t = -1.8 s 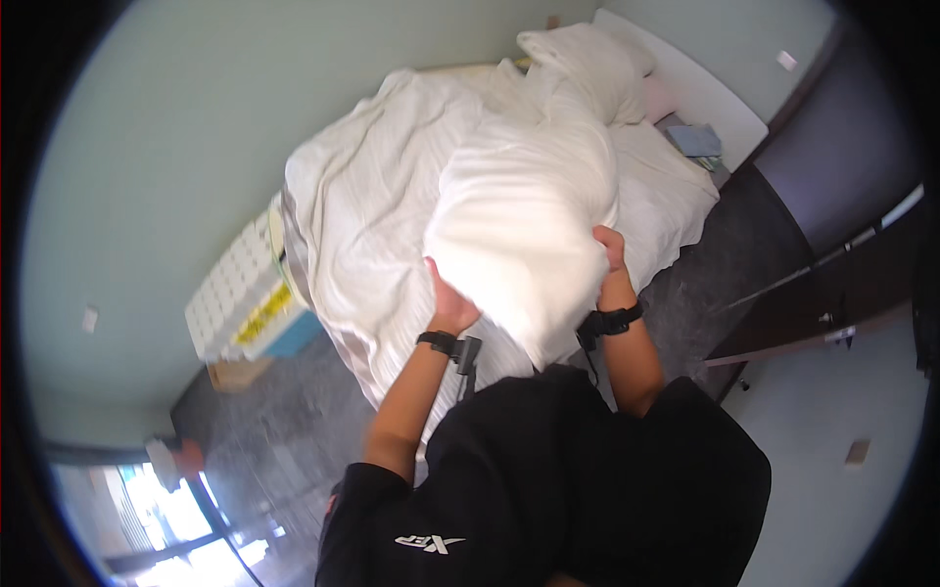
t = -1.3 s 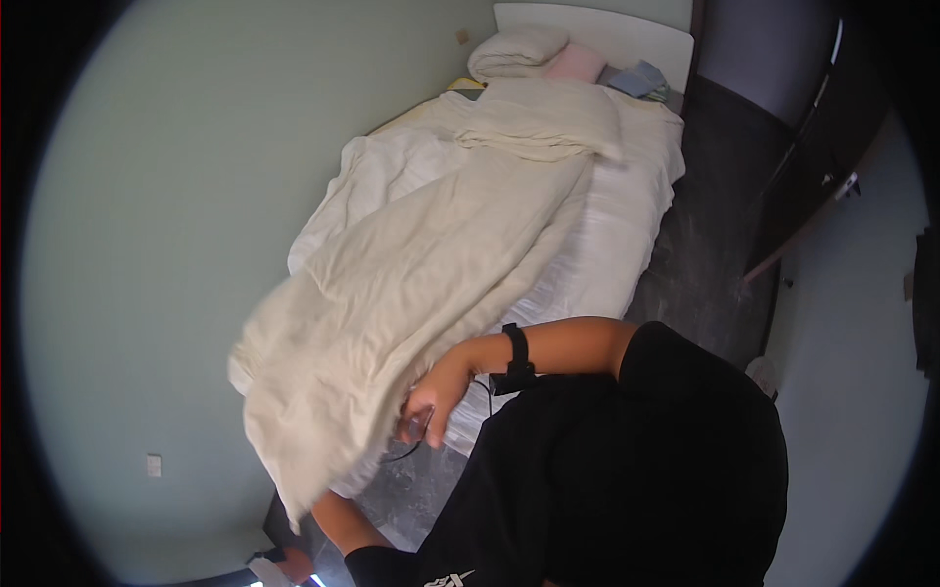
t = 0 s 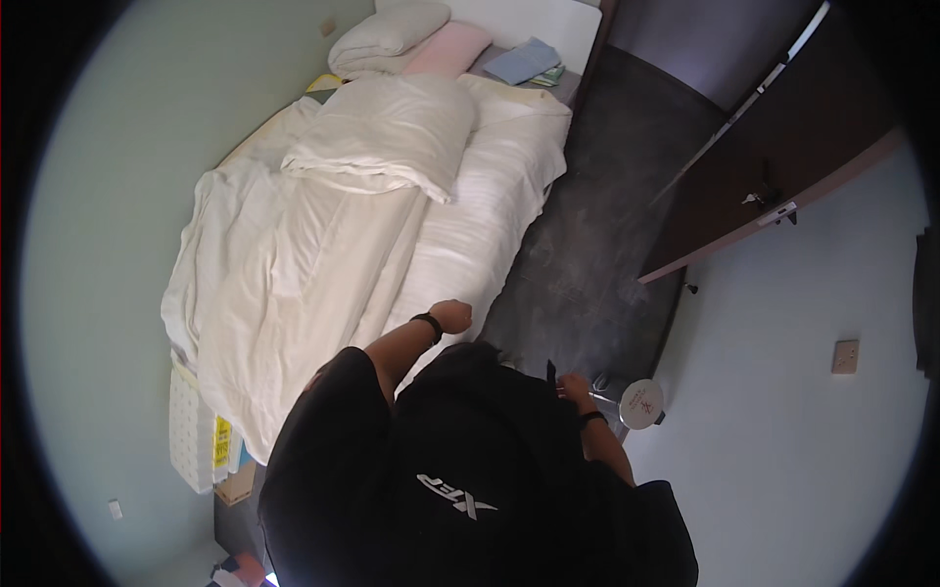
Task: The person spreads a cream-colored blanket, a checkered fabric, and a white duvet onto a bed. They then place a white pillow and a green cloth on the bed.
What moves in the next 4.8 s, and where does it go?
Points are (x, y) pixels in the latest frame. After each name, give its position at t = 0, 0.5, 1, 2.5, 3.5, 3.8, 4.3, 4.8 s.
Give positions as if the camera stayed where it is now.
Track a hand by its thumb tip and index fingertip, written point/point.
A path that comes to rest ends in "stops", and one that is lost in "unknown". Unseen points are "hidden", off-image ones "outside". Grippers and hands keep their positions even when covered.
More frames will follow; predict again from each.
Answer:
cream blanket: (345, 220) (345, 220) (355, 207) (434, 173) (386, 154) (376, 117) (396, 181) (418, 168)
left hand: (467, 321)/(464, 320) (430, 222)/(418, 226) (400, 181)/(405, 190) (488, 271)/(493, 276) (302, 150)/(290, 153) (298, 7)/(298, 14) (619, 304)/(622, 312) (454, 224)/(438, 227)
right hand: (556, 378)/(554, 382) (574, 317)/(578, 319) (526, 186)/(526, 177) (528, 99)/(528, 110) outside/(434, 2) outside (485, 89)/(475, 85) (485, 122)/(484, 125)

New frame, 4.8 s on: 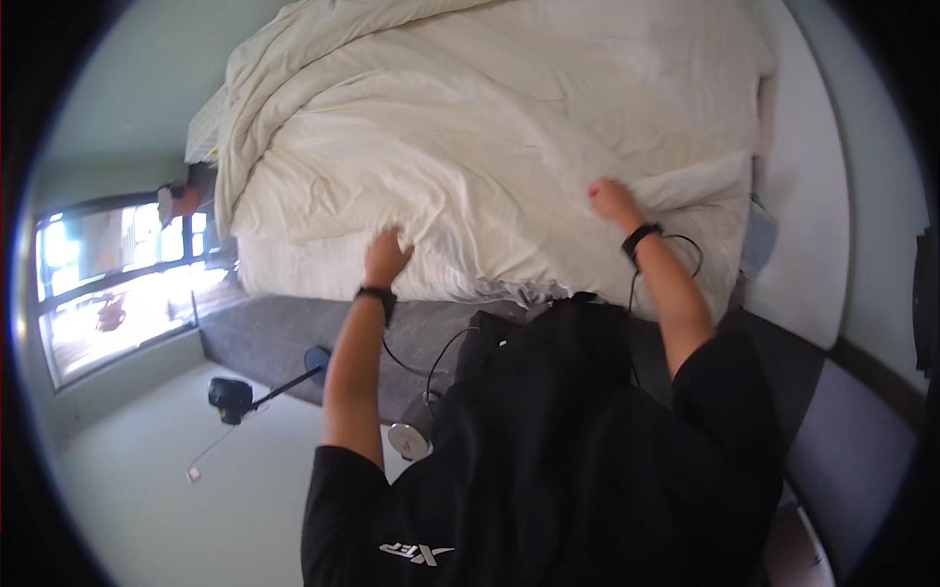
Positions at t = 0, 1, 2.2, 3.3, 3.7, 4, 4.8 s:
cream blanket: (499, 147) (434, 156) (303, 155) (278, 160) (239, 171) (264, 158) (237, 117)
left hand: (411, 247)/(401, 233) (408, 365)/(408, 369) (279, 350)/(285, 350) (218, 279)/(221, 279) (214, 196)/(225, 191) (233, 206)/(242, 205) (207, 17)/(208, 10)
right hand: (600, 196)/(597, 196) (523, 274)/(524, 280) (308, 213)/(326, 206) (254, 205)/(272, 201) (229, 213)/(239, 214) (237, 230)/(243, 232) (238, 208)/(245, 203)

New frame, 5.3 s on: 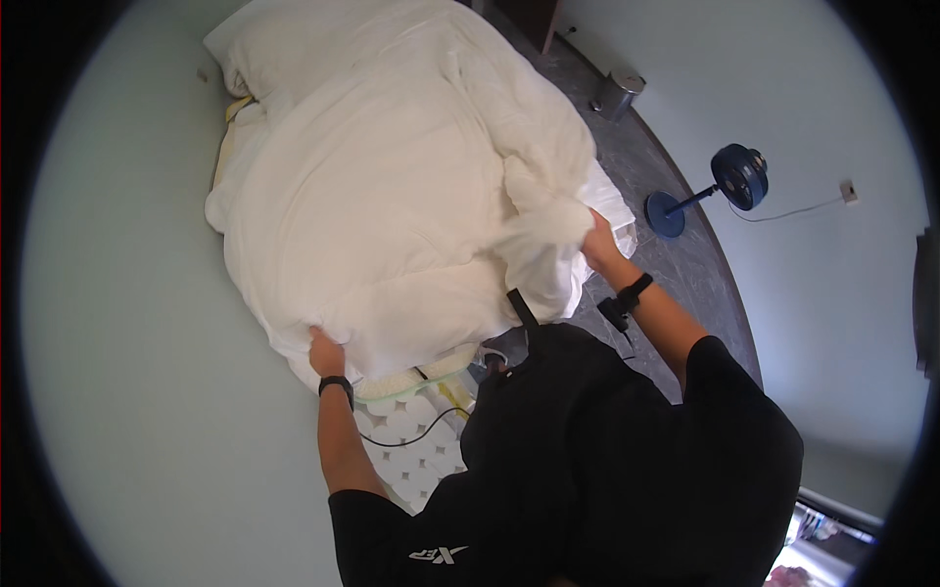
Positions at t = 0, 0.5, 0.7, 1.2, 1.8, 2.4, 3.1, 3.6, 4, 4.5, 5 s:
cream blanket: (404, 183) (438, 207) (439, 180) (361, 173) (361, 173) (361, 173) (361, 173) (361, 173) (361, 173) (361, 173) outside
left hand: (338, 336)/(317, 323) (181, 374)/(174, 372) (276, 347)/(255, 336) (608, 281)/(599, 277) (587, 246)/(574, 248) (635, 129)/(630, 128) (559, 166)/(557, 175) (486, 20)/(485, 26) (479, 56)/(484, 62) (481, 36)/(486, 39) outside
right hand: (578, 227)/(576, 208) (654, 182)/(652, 171) (646, 327)/(644, 326) (661, 354)/(657, 357) (692, 341)/(691, 343) (646, 154)/(643, 156) (640, 113)/(641, 117) (557, 23)/(557, 26) (489, 9)/(490, 11) (411, 7)/(407, 5) outside

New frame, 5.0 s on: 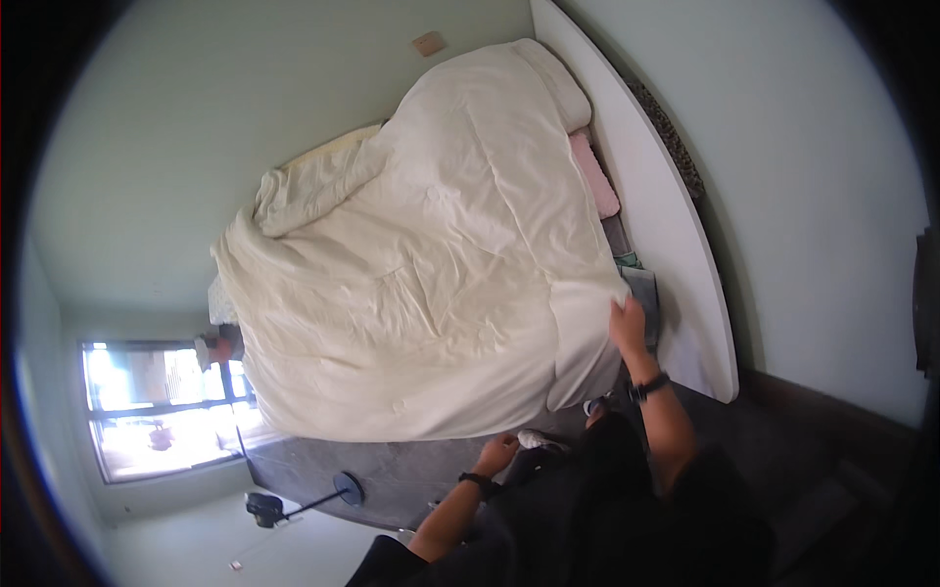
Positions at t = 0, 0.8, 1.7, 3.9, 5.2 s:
cream blanket: (433, 271) (427, 274) (378, 330) (251, 319) (251, 319)
white duvet with red label: hidden hidden (498, 117) (760, 341) (387, 281)
left hand: (515, 443)/(512, 443) (465, 392)/(450, 371) (456, 292)/(446, 283) (549, 306)/(575, 289) (497, 543)/(503, 545)
right hand: (611, 302)/(616, 303) (598, 316)/(605, 319) (499, 326)/(497, 328) (238, 64)/(249, 34) (506, 363)/(510, 367)

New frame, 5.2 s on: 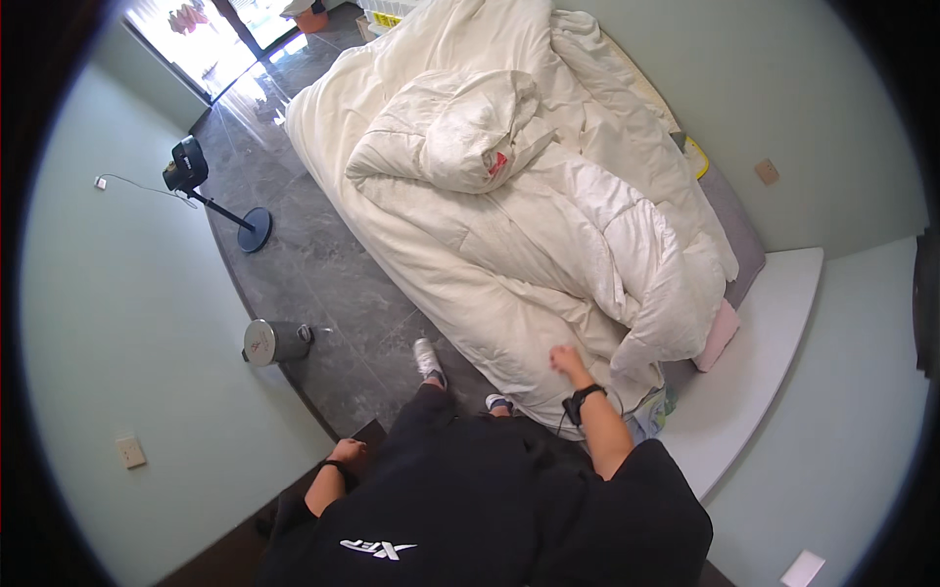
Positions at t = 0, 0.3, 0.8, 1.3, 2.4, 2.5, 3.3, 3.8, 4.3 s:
white duvet with red label: (536, 183) (536, 183) (536, 183) (496, 169) (443, 172) (444, 173) (418, 163) (402, 187) (407, 170)
left hand: (366, 446)/(367, 452) (357, 357)/(352, 356) (350, 305)/(348, 311) (277, 349)/(276, 355) (297, 106)/(295, 115) (300, 97)/(298, 106) (297, 121)/(296, 122) (286, 135)/(297, 130) (272, 131)/(275, 132)
right hand: (550, 344)/(548, 349) (501, 391)/(499, 399) (467, 210)/(476, 218) (423, 91)/(429, 96) (353, 169)/(370, 165) (348, 173)/(360, 173) (306, 127)/(325, 116) (282, 209)/(285, 228) (290, 167)/(297, 172)

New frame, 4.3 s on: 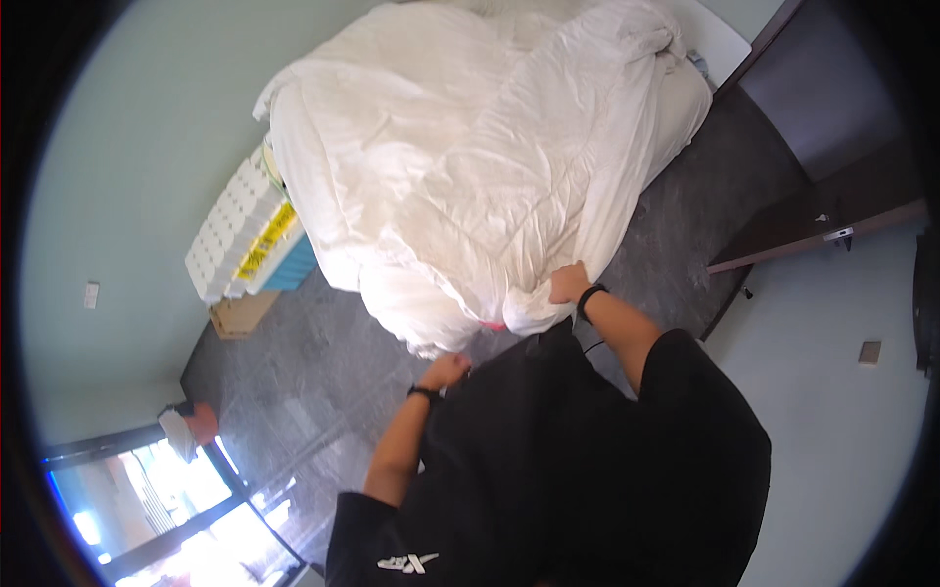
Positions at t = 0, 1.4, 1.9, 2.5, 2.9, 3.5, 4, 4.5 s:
white duvet with red label: (536, 183) (565, 183) (492, 180) (511, 185) (496, 188) (510, 173) (483, 101) (470, 147)
left hand: (468, 362)/(462, 364) (404, 207)/(384, 179) (286, 217)/(285, 218) (341, 261)/(356, 234) (328, 205)/(336, 206) (322, 179)/(322, 181) (251, 66)/(263, 60) (265, 112)/(272, 114)
right hand: (556, 295)/(561, 286) (475, 149)/(460, 157) (454, 331)/(462, 332) (411, 294)/(410, 308) (359, 186)/(367, 196) (418, 166)/(412, 163) (340, 8)/(339, 13) (303, 131)/(300, 136)

